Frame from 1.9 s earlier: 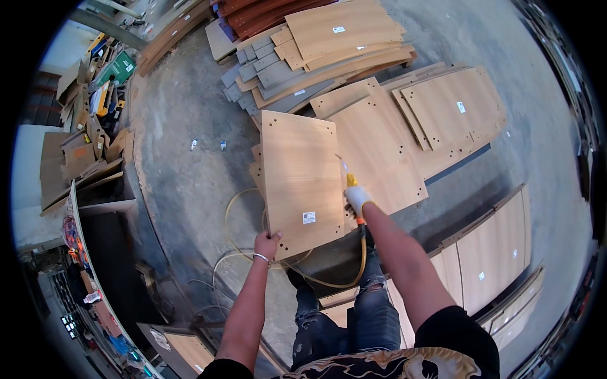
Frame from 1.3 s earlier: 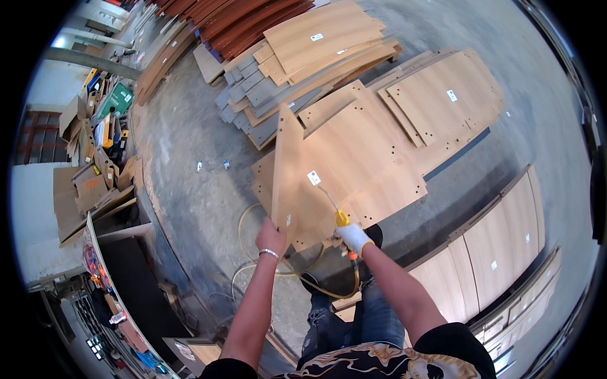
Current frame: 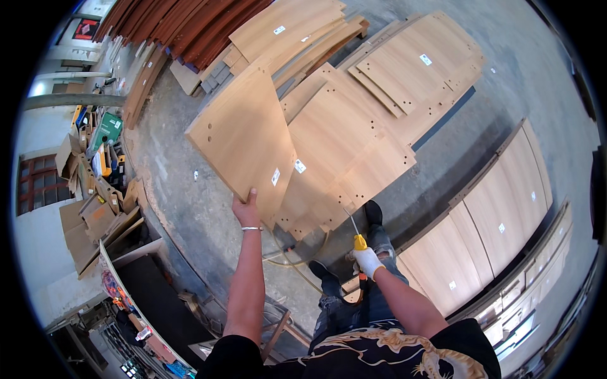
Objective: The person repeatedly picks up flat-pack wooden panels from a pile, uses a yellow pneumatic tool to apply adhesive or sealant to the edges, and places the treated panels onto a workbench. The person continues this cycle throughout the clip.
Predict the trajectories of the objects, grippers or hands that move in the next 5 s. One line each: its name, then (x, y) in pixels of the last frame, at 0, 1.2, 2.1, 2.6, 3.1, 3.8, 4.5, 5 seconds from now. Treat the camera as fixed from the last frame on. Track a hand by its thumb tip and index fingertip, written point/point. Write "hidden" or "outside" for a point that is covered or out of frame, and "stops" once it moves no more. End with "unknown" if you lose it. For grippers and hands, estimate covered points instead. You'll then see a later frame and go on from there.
short light wooden panel with label: (249, 142) (250, 214) (256, 181) (268, 204) (276, 207) (232, 172) (229, 174) (239, 192)
yellow pneumatic gun with hose: (359, 243) (346, 249) (350, 246) (351, 248) (349, 251) (351, 248) (349, 243) (359, 234)
left hand: (252, 190)/(247, 186) (223, 216)/(220, 210) (253, 245)/(244, 240) (267, 262)/(265, 258) (255, 205)/(247, 201) (238, 212)/(228, 208) (228, 203)/(222, 200) (251, 235)/(241, 231)
right hand: (350, 254)/(350, 256) (340, 260)/(339, 264) (342, 258)/(345, 261) (344, 261)/(345, 263) (344, 263)/(345, 265) (345, 259)/(346, 262) (343, 254)/(344, 256) (353, 246)/(351, 249)

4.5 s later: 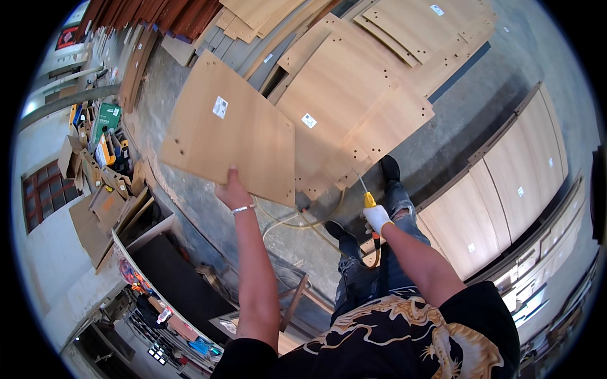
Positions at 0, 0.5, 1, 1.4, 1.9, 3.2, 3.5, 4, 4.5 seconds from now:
short light wooden panel with label: (233, 135) (247, 153) (250, 148) (253, 132) (202, 225) (234, 267) (241, 292) (248, 311) (251, 266)
yellow pneumatic gun with hose: (369, 200) (379, 191) (334, 212) (340, 193) (299, 200) (302, 188) (287, 207) (283, 204) (316, 181)
left hand: (234, 165)/(229, 163) (263, 199)/(252, 195) (267, 197)/(261, 195) (267, 177)/(263, 174) (219, 233)/(215, 229) (252, 264)/(252, 258) (264, 281)/(264, 278) (269, 296)/(268, 293) (260, 256)/(261, 247)
right hand: (362, 213)/(364, 215) (373, 204)/(371, 207) (338, 221)/(341, 227) (340, 204)/(341, 211) (306, 213)/(312, 214) (310, 184)/(320, 175) (301, 202)/(307, 197) (296, 202)/(303, 194) (324, 189)/(334, 181)

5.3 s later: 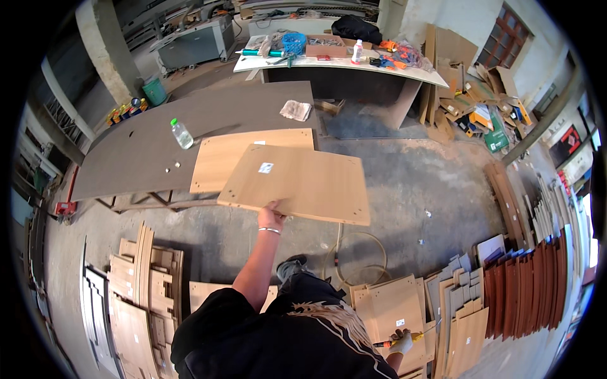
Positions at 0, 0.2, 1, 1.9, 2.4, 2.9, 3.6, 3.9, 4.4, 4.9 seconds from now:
short light wooden panel with label: (297, 183) (263, 154) (268, 145) (366, 208) stops
long light wooden panel with label: (394, 317) (394, 317) (394, 317) (394, 317) (394, 317) (394, 317) (386, 318) (377, 315) (385, 324) (386, 321)
yellow pneumatic gun with hose: (415, 336) (407, 318) (369, 366) (319, 377) (352, 357) (360, 343) (354, 341) (347, 344) (328, 334) (324, 336)
left hand: (277, 200)/(276, 196) (248, 186)/(248, 183) (239, 189)/(247, 196) (257, 192)/(260, 202) (339, 274)/(336, 275) (345, 295)/(345, 291) (371, 283)/(377, 266) (363, 263)/(356, 264) (366, 275)/(354, 276) (369, 278)/(358, 273)
right hand: (409, 328)/(406, 331) (400, 311)/(398, 313) (368, 352)/(366, 351) (328, 371)/(331, 363) (351, 349)/(347, 349) (358, 339)/(354, 336) (351, 334)/(349, 333) (346, 337)/(343, 334) (328, 326)/(327, 325) (323, 328)/(322, 327)

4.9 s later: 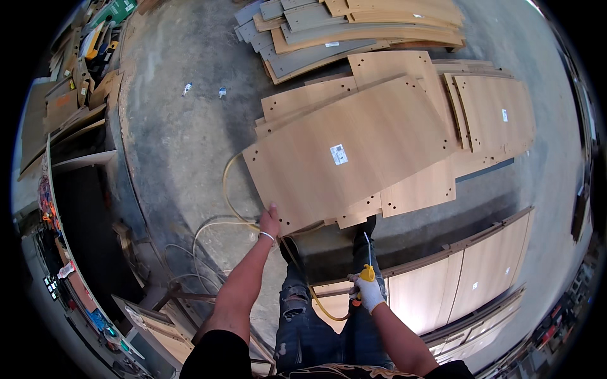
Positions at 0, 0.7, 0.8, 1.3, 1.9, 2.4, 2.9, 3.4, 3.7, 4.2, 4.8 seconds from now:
long light wooden panel with label: (349, 150) (354, 142) (362, 146) (355, 143) (355, 157) (377, 108) (392, 110) (389, 142) (383, 157) (371, 134) (363, 185)
yellow pneumatic gun with hose: (367, 273) (353, 275) (359, 271) (352, 266) (371, 266) (362, 274) (352, 274) (354, 274) (374, 263) (397, 232) (398, 228)
left hand: (274, 202)/(271, 213) (279, 185)/(274, 190) (291, 185)/(280, 190) (329, 206)/(328, 175) (347, 200)/(352, 173) (324, 126)/(323, 109) (324, 131)/(315, 120) (337, 163)/(339, 150) (350, 195)/(359, 176) (310, 165)/(321, 147) (363, 233)/(367, 213)
right hand: (353, 278)/(352, 278) (340, 279)/(340, 280) (348, 274)/(348, 275) (341, 270)/(340, 272) (358, 268)/(356, 269) (352, 277)/(350, 278) (344, 279)/(342, 279) (347, 279)/(345, 279) (363, 263)/(361, 263) (385, 228)/(379, 229) (384, 225)/(385, 226)

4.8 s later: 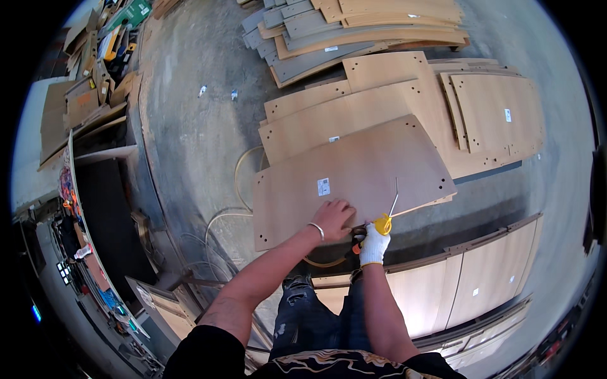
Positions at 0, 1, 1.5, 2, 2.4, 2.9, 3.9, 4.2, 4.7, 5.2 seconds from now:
long light wooden panel with label: (349, 182) (317, 195) (303, 167) (326, 126) (336, 149) (340, 111) (249, 72) (228, 100) (266, 51) (241, 141)
yellow pneumatic gun with hose: (383, 225) (351, 235) (336, 208) (344, 259) (341, 256) (343, 250) (339, 246) (337, 248) (339, 249) (334, 250)
left hand: (348, 227)/(353, 209) (272, 179)/(264, 176) (252, 163)/(252, 156) (266, 165)/(260, 159) (304, 166)/(307, 152) (304, 138)/(302, 121) (230, 158)/(221, 143) (227, 175)/(212, 159) (225, 117)/(212, 94) (260, 121)/(263, 111)
right hand: (369, 221)/(371, 222) (338, 232)/(340, 234) (323, 205)/(324, 204) (333, 254)/(331, 252) (331, 252)/(329, 250) (332, 250)/(328, 250) (327, 247)/(324, 249) (325, 248)/(322, 249) (327, 249)/(323, 251) (322, 251)/(320, 251)

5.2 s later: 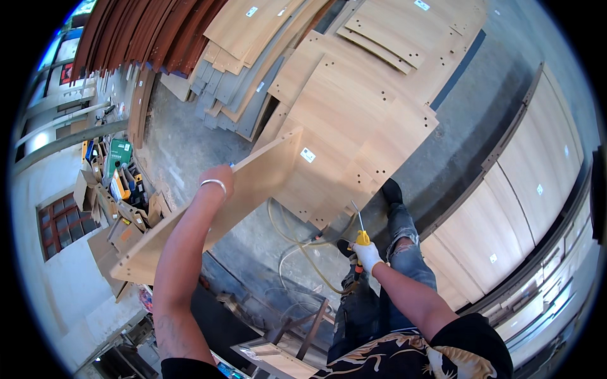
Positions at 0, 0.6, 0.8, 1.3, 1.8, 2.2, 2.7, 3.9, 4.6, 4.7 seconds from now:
long light wooden panel with label: (223, 204) (228, 191) (224, 194) (222, 193) (232, 202) (224, 198) (212, 194) (239, 319) (259, 367) (276, 372)
yellow pneumatic gun with hose: (362, 238) (362, 234) (358, 223) (326, 228) (337, 228) (343, 224) (349, 223) (290, 280) (248, 223) (236, 230)
left hand: (225, 184)/(224, 177) (250, 157)/(250, 150) (230, 172)/(232, 161) (208, 197)/(203, 183) (213, 198)/(205, 185) (232, 175)/(229, 164) (198, 190)/(195, 177) (245, 327)/(245, 325) (270, 370)/(270, 369) (285, 375)/(287, 373)
right hand: (352, 244)/(351, 245) (352, 240)/(352, 242) (350, 232)/(350, 236) (323, 243)/(325, 245) (332, 241)/(333, 243) (337, 236)/(338, 239) (342, 235)/(342, 238) (298, 288)/(302, 279) (254, 228)/(262, 232) (247, 236)/(252, 239)

